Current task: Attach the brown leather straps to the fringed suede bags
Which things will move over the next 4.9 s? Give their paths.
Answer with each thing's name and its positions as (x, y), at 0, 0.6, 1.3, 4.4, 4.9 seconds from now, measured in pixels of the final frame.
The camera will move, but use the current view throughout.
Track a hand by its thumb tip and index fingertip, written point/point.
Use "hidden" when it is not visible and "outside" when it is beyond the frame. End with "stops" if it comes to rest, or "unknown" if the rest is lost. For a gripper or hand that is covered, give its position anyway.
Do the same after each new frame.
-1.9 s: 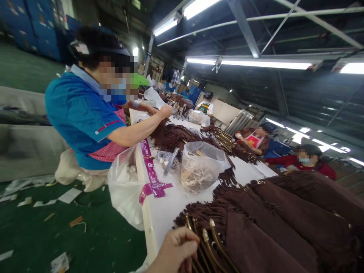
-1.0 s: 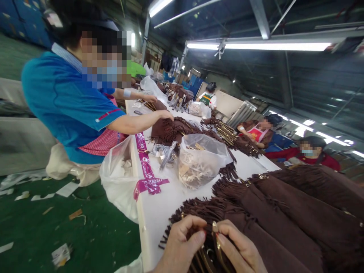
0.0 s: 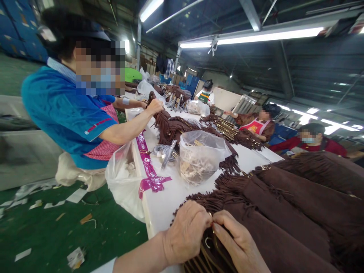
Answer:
brown fringed suede bag with gold zipper: (264, 235) (261, 236) (258, 235) (281, 234) (281, 234)
left hand: (205, 224)/(210, 229) (209, 218)/(209, 223) (199, 228)/(197, 231) unknown

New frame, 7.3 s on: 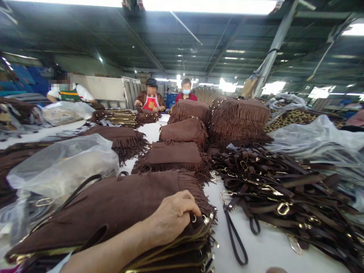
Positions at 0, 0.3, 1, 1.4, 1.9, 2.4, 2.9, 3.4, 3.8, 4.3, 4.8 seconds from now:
brown fringed suede bag with gold zipper: (117, 209) (129, 211) (144, 200) (147, 201) (149, 205) (146, 206) (146, 206) (147, 204) (145, 203) (139, 202) (140, 201)
left hand: (185, 215)/(202, 219) (200, 236)/(197, 227) (196, 229)/(204, 226) (197, 230)/(207, 227) (198, 229)/(207, 229) (199, 226)/(205, 230) (196, 224)/(203, 226) (196, 221)/(203, 226) (198, 221)/(201, 223) (198, 220)/(202, 221) (199, 221)/(204, 223)

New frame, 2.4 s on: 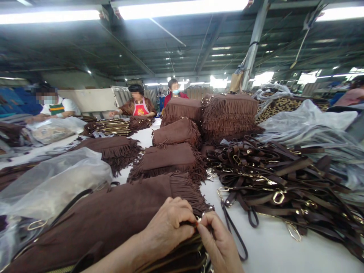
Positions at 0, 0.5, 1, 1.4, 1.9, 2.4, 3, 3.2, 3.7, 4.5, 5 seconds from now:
left hand: (191, 228)/(197, 231) (188, 227)/(195, 228) (188, 224)/(195, 228) (189, 223)/(192, 225) (189, 222)/(193, 223) (191, 224)/(196, 224) (190, 224)/(196, 224) (192, 224)/(198, 225) (191, 226)/(198, 227) (189, 224)/(196, 231) (193, 223)/(193, 234)
right hand: (201, 224)/(200, 234) (203, 223)/(197, 222) (203, 221)/(199, 229) (203, 231)/(197, 215) (204, 214)/(198, 210) (199, 213)/(200, 220) (201, 216)/(201, 226) (203, 217)/(202, 213) (201, 220)/(201, 228) (201, 231)/(197, 226) (203, 220)/(203, 229)

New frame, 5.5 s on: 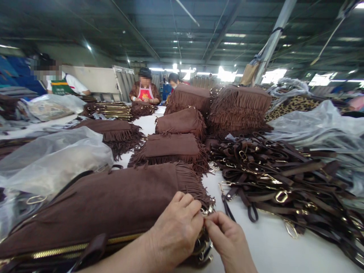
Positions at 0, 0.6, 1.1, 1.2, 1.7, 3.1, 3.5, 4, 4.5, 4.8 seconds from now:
left hand: (202, 223)/(198, 227) (204, 233)/(201, 233) (206, 234)/(201, 235) (206, 233)/(201, 235) (206, 236)/(202, 237) (203, 226)/(203, 235) (195, 214)/(200, 222) (196, 215)/(200, 221) (197, 213)/(199, 215) (197, 214)/(199, 214)
right hand: (204, 219)/(207, 230) (210, 219)/(207, 227) (211, 222)/(209, 230) (211, 224)/(208, 230) (209, 224)/(209, 232) (213, 232)/(212, 240) (209, 220)/(202, 217) (208, 217)/(205, 223) (210, 219)/(202, 207) (206, 216)/(201, 208)

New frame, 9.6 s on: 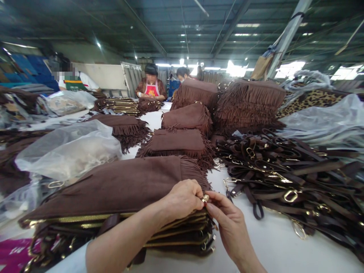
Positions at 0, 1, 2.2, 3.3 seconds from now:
right hand: (209, 205)/(207, 195) (205, 197)/(204, 197) (204, 196)/(204, 197) (212, 204)/(202, 204)

